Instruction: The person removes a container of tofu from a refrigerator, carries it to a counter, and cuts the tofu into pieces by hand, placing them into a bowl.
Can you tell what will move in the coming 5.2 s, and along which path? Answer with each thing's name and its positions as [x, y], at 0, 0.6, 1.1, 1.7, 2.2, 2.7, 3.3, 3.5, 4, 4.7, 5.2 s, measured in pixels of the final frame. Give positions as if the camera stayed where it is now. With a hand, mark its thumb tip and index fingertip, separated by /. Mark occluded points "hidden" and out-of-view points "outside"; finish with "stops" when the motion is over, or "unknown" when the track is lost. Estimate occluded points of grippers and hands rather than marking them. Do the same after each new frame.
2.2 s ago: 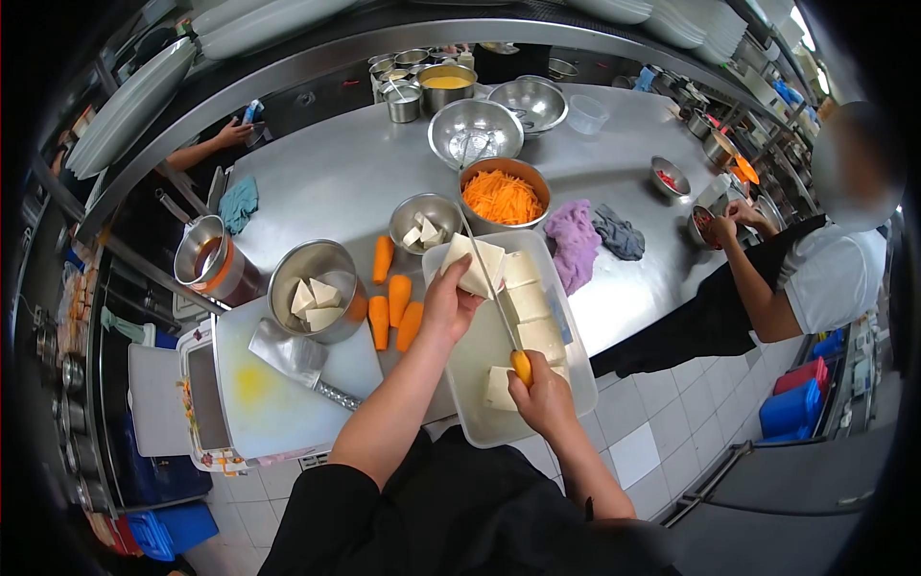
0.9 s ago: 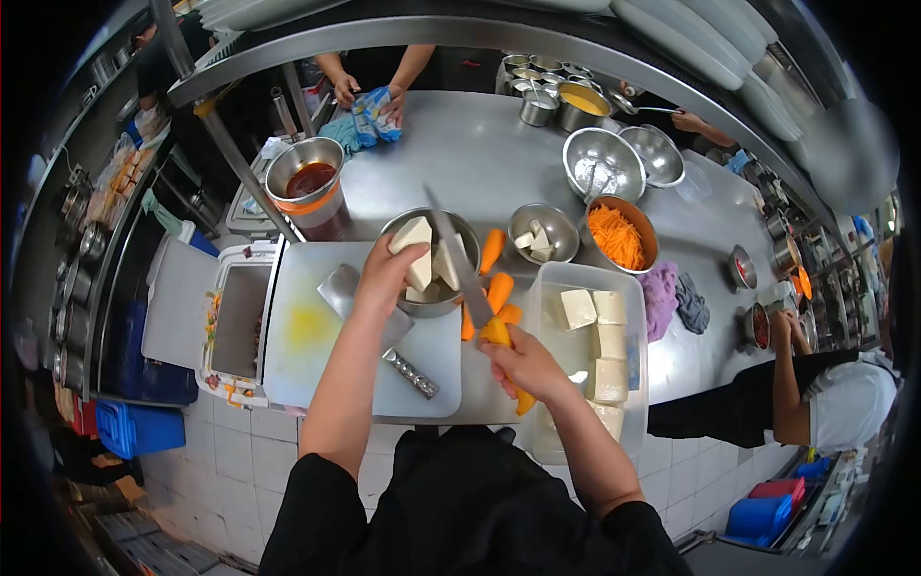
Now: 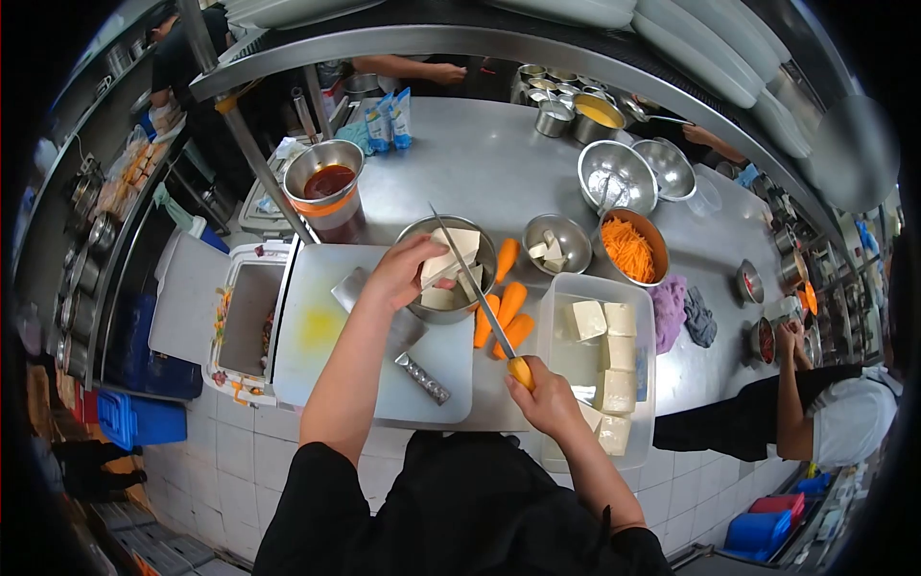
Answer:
yellow-handled knife: [486, 310] [484, 321] [482, 332] [552, 330] [565, 336] [652, 353] [674, 393] [663, 387] [662, 392] [634, 391] [630, 394]
white tofu block: [589, 320] [589, 320] [589, 320] [589, 320] [589, 320] [589, 320] [595, 329] [592, 334] [615, 332] stops
left hand: [441, 243]/[450, 237] [438, 253]/[442, 241] [439, 260]/[445, 254] [460, 256]/[443, 237] [455, 249]/[459, 227] [582, 287]/[581, 270] [597, 331]/[580, 293] [591, 335]/[583, 298] [605, 327]/[602, 303] [607, 300]/[626, 308] [611, 305]/[625, 302]
right hand: [509, 376]/[521, 361] [507, 381]/[520, 368] [504, 382]/[518, 375] [559, 381]/[558, 384] [572, 390]/[570, 392] [634, 395]/[632, 394] [656, 432]/[653, 435] [648, 429]/[644, 425] [644, 435]/[640, 432] [627, 444]/[624, 449] [624, 444]/[621, 450]

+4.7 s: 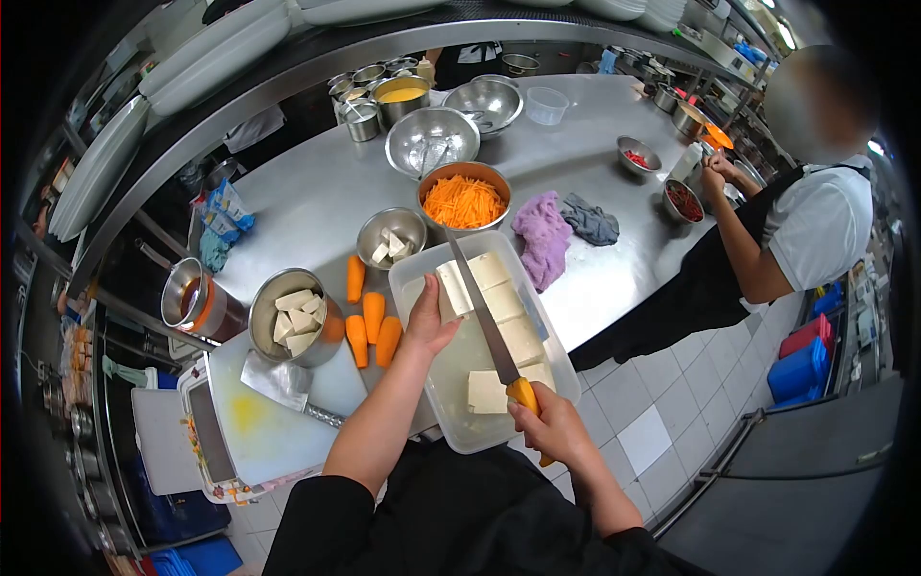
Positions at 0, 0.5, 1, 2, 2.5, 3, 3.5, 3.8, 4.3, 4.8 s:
yellow-handled knife: [495, 343] [494, 348] [488, 347] [476, 348] [547, 345] [478, 335] [453, 342] [388, 357] [321, 350] [335, 341]
white tofu block: [456, 289] [452, 295] [457, 287] [461, 281] [439, 279] [433, 280] [400, 286] [319, 312] [257, 334] [268, 320]
left hand: [422, 271]/[459, 264] [426, 273]/[457, 258] [428, 268]/[461, 261] [430, 256]/[453, 254] [413, 258]/[432, 252] [412, 266]/[429, 261] [380, 278]/[392, 266] [300, 308]/[306, 292] [250, 318]/[249, 314] [252, 320]/[262, 304]
right hand: [512, 401]/[521, 405] [509, 402]/[520, 406] [501, 399]/[517, 401] [495, 390]/[504, 395] [559, 407]/[559, 397] [493, 389]/[503, 369] [474, 393]/[481, 370] [418, 396]/[421, 372] [349, 396]/[353, 392] [366, 388]/[382, 377]

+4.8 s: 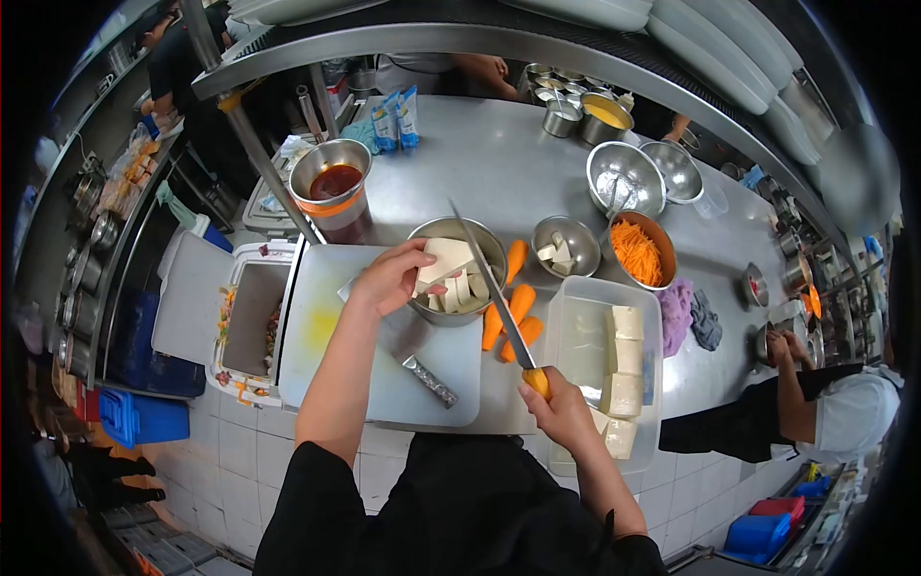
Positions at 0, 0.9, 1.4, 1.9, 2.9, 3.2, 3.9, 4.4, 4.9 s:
yellow-handled knife: [508, 323] [489, 340] [505, 340] [546, 338] [677, 406] [677, 401] stops
white tofu block: [445, 262] [450, 274] [431, 279] [439, 257] hidden hidden hidden hidden hidden
white tofu block: [626, 323] [626, 323] [626, 323] [626, 323] [629, 329] [631, 329] [592, 332] [595, 335] [583, 341]
left hand: [428, 252]/[439, 240] [433, 269]/[442, 251] [434, 269]/[441, 253] [441, 264]/[434, 235] [638, 325]/[642, 323] [635, 323]/[640, 320] [599, 324]/[583, 309] [597, 336]/[598, 308] [587, 352]/[597, 316]
right hand: [523, 384]/[534, 378] [505, 391]/[523, 383] [522, 387]/[529, 400] [555, 390]/[551, 395] [658, 445]/[653, 451] [659, 442]/[654, 448] [655, 437]/[649, 438] stops

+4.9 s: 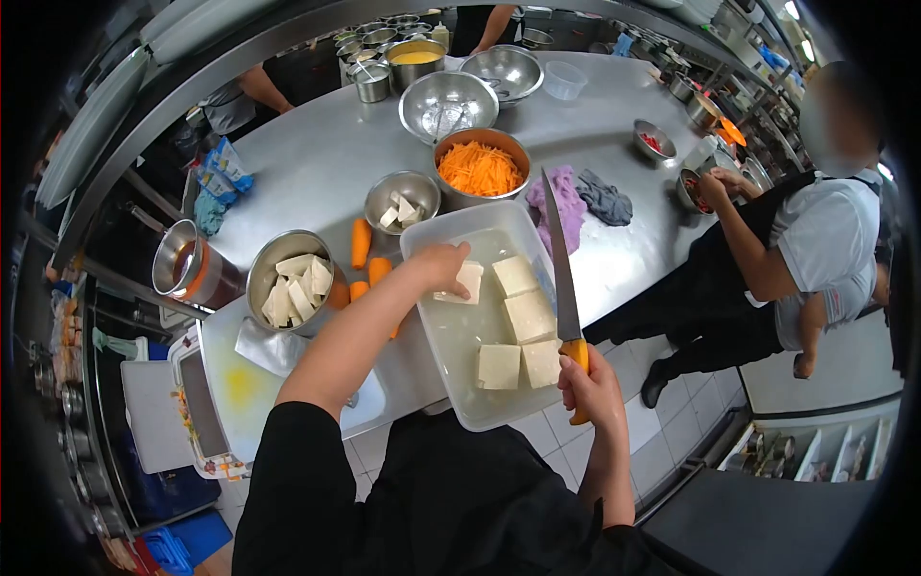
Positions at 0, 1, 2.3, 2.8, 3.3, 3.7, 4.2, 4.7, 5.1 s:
yellow-handled knife: [566, 300] [528, 315] [512, 324] [519, 332] [525, 358] [513, 340] [552, 357] [466, 305] [420, 310]
white tofu block: [460, 282] [470, 251] [485, 259] [494, 265] [522, 301] [518, 280] [449, 233] [407, 243] [357, 253]
left hand: [463, 292]/[460, 252] [431, 230]/[471, 233] [452, 234]/[490, 234] [455, 237]/[498, 230] [498, 304]/[530, 255] [493, 265]/[518, 242] [426, 213]/[442, 210] [391, 232]/[400, 223] [339, 242]/[347, 231]
right hand: [564, 353]/[563, 357] [540, 376]/[541, 360] [523, 384]/[533, 375] [522, 390]/[536, 367] [517, 401]/[534, 374] [513, 388]/[527, 366] [573, 412]/[574, 398] [487, 374]/[493, 337] [453, 377]/[452, 341]

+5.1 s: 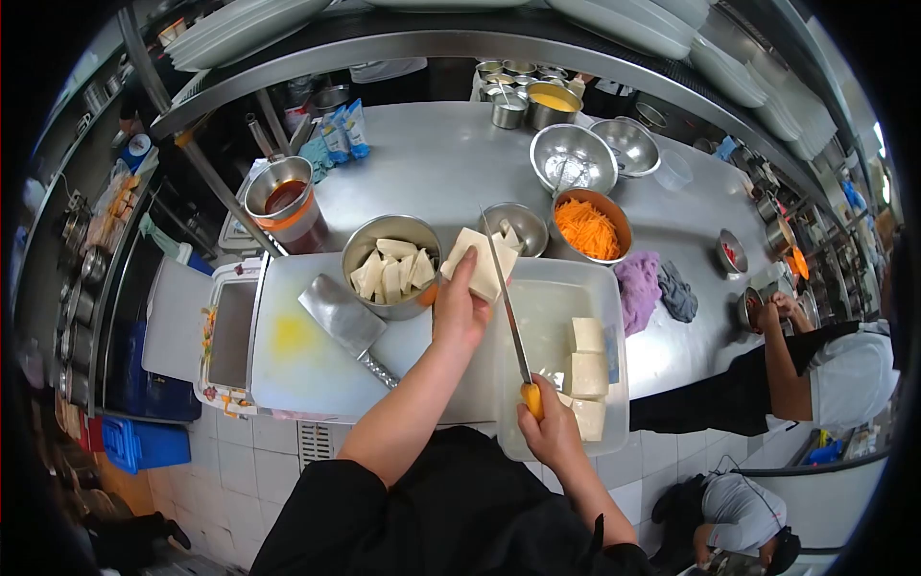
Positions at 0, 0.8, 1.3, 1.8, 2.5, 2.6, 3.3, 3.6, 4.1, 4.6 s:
yellow-handled knife: [515, 336] [437, 334] [408, 311] [437, 319] [429, 333] [429, 340] [468, 324] [502, 330] [566, 336] [657, 387]
white tofu block: [481, 264] [387, 266] [355, 249] [366, 264] [374, 273] [377, 278] [364, 239] [375, 225] hidden hidden
left hand: [470, 248]/[475, 240] [376, 254]/[381, 244] [352, 233]/[353, 228] [350, 256]/[369, 245] [359, 271]/[381, 255] [363, 275]/[386, 259] [375, 248]/[362, 231] [390, 232]/[372, 217] [452, 218]/[435, 212] [604, 340]/[592, 312]
right hand: [522, 404]/[533, 372] [455, 387]/[462, 358] [426, 359]/[428, 356] [457, 379]/[466, 352] [453, 391]/[462, 363] [452, 390]/[461, 365] [482, 383]/[487, 381] [507, 389]/[510, 387] [555, 392]/[557, 387] [633, 431]/[634, 420]

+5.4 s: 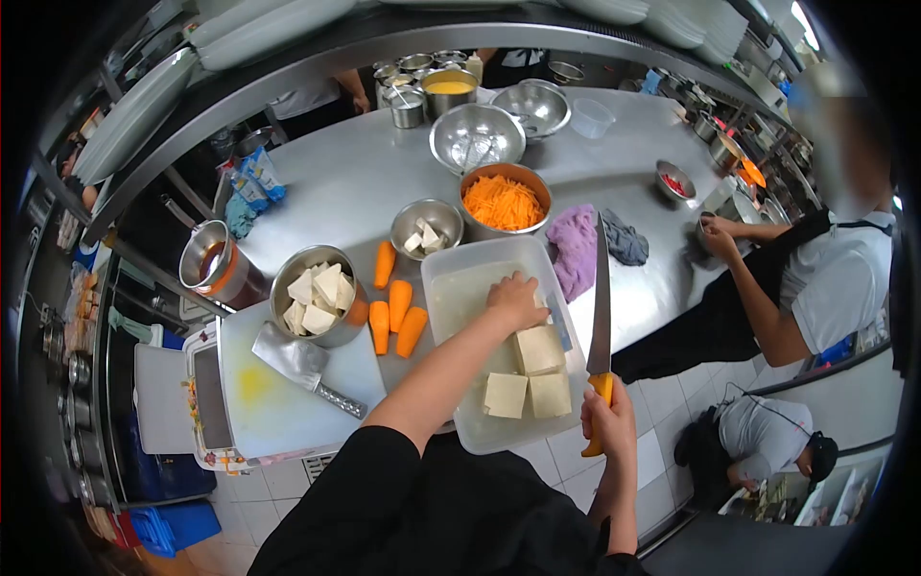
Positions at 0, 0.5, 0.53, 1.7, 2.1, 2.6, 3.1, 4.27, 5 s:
yellow-handled knife: [600, 334] [598, 332] [599, 333] [575, 341] [554, 346] [532, 349] [536, 351] [529, 352] [515, 352]
white tofu block: [532, 304] [498, 297] [496, 299] [489, 314] [494, 281] [494, 290] [500, 288] [512, 285] [518, 281]
left hand: [546, 310]/[528, 284] [509, 301]/[503, 283] [507, 304]/[501, 282] [495, 321]/[481, 288] [468, 252]/[493, 257] [466, 259]/[508, 262] [471, 258]/[510, 260] [477, 253]/[516, 258] [484, 250]/[520, 256]
right hand: [588, 389]/[589, 375] [586, 388]/[587, 377] [586, 388]/[587, 377] [567, 394]/[569, 377] [553, 409]/[555, 389] [540, 415]/[543, 396] [542, 414]/[546, 394] [535, 413]/[538, 400] [521, 408]/[526, 398]

